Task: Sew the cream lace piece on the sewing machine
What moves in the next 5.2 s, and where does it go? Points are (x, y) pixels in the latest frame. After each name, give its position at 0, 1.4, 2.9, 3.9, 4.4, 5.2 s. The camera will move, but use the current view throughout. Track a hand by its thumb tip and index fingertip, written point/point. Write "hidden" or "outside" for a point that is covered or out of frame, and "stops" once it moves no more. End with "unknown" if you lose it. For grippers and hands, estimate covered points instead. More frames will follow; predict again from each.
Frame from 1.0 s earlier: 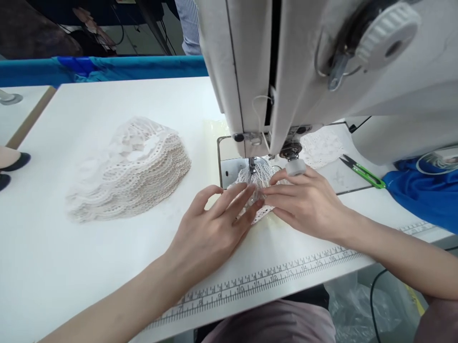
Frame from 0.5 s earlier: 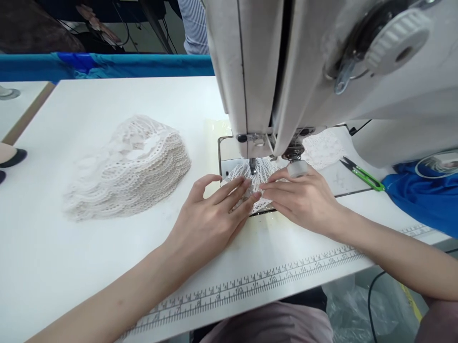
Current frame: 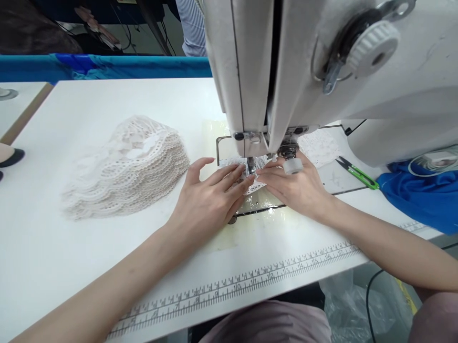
cream lace piece: (250, 173) (248, 174) (247, 162) (247, 168) (250, 192) (254, 195)
left hand: (243, 190)/(257, 181) (245, 197)/(257, 188) (249, 194)/(254, 179) (244, 191)/(247, 167) (239, 190)/(252, 181) (258, 209)/(259, 185)
right hand: (270, 175)/(262, 180) (266, 184)/(260, 188) (260, 185)/(262, 177) (264, 181)/(260, 175) (270, 187)/(259, 191) (269, 182)/(263, 179)

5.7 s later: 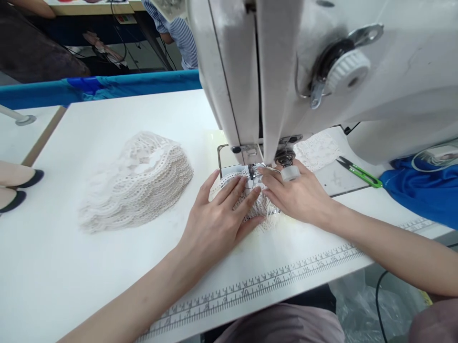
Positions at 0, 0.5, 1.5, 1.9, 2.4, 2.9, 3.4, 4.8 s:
cream lace piece: (256, 198) (255, 192) (256, 192) (254, 188) (252, 184) (249, 178) (246, 170) (234, 164)
left hand: (262, 215)/(261, 189) (252, 215)/(257, 208) (245, 208)/(258, 192) (244, 200)/(255, 187) (243, 207)/(258, 194) (252, 210)/(258, 196) (252, 202)/(254, 187) (252, 202)/(245, 186)
right hand: (267, 188)/(266, 185) (263, 211)/(264, 198) (269, 197)/(262, 201) (269, 192)/(260, 194) (266, 198)/(259, 195) (268, 197)/(261, 195) (264, 193)/(259, 186) (274, 186)/(256, 181)

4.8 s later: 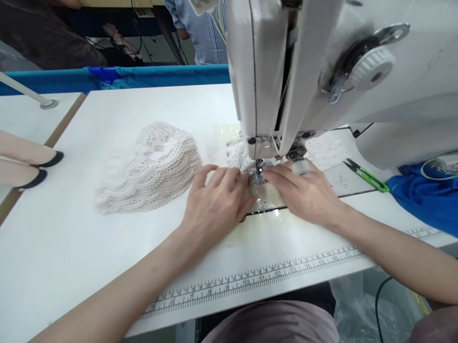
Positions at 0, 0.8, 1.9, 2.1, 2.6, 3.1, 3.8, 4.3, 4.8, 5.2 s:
cream lace piece: (243, 158) (262, 227) (266, 236) (265, 236) (267, 236) (272, 243) (275, 215) (273, 211) (277, 203) (276, 199)
left hand: (258, 196)/(252, 180) (247, 189)/(250, 193) (251, 200)/(252, 206) (251, 200)/(253, 206) (251, 202)/(254, 209) (268, 229)/(271, 236) (258, 208)/(269, 201) (254, 204)/(269, 192) (255, 202)/(268, 187) (257, 201)/(266, 184)
right hand: (281, 182)/(264, 176) (274, 205)/(270, 204) (274, 205)/(262, 198) (275, 206)/(264, 202) (275, 200)/(269, 201) (284, 233)/(282, 234) (273, 179)/(271, 185) (268, 187)/(271, 175) (270, 182)/(269, 171) (272, 181)/(274, 173)

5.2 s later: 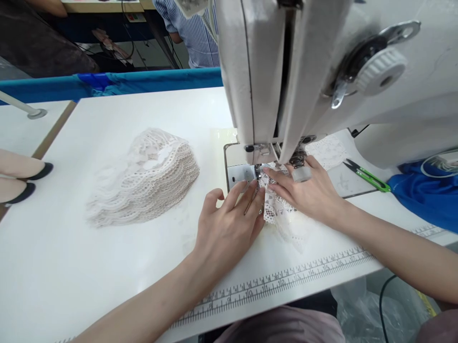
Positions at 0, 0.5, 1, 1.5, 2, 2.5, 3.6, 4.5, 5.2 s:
cream lace piece: (278, 204) (276, 195) (271, 179) (270, 186) (268, 186) (268, 182) (267, 177) (279, 195) (255, 200)
left hand: (257, 207)/(266, 189) (263, 204)/(264, 187) (262, 184)/(264, 189) (261, 207)/(268, 196) (263, 210)/(265, 196) (262, 204)/(264, 190) (259, 197)/(260, 186) (270, 209)/(273, 190) (240, 186)/(240, 171)
right hand: (272, 185)/(274, 177) (280, 189)/(270, 184) (278, 182)/(271, 185) (275, 199)/(271, 201) (275, 197)/(268, 201) (271, 192)/(266, 192) (269, 194)/(264, 182) (280, 175)/(270, 170) (293, 186)/(271, 190)

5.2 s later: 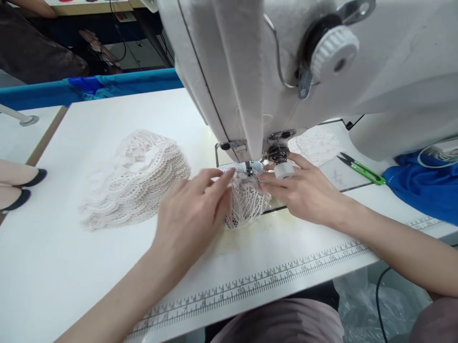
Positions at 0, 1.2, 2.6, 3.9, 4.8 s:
cream lace piece: (245, 198) (224, 180) (240, 185) (225, 177) (222, 173)
left hand: (229, 185)/(229, 170) (255, 209)/(255, 189) (249, 184)/(250, 187) (246, 201)/(253, 189) (244, 199)/(253, 187)
right hand: (283, 183)/(262, 187) (273, 186)/(259, 187) (257, 182)/(255, 182) (261, 197)/(255, 194) (259, 193)/(254, 189)

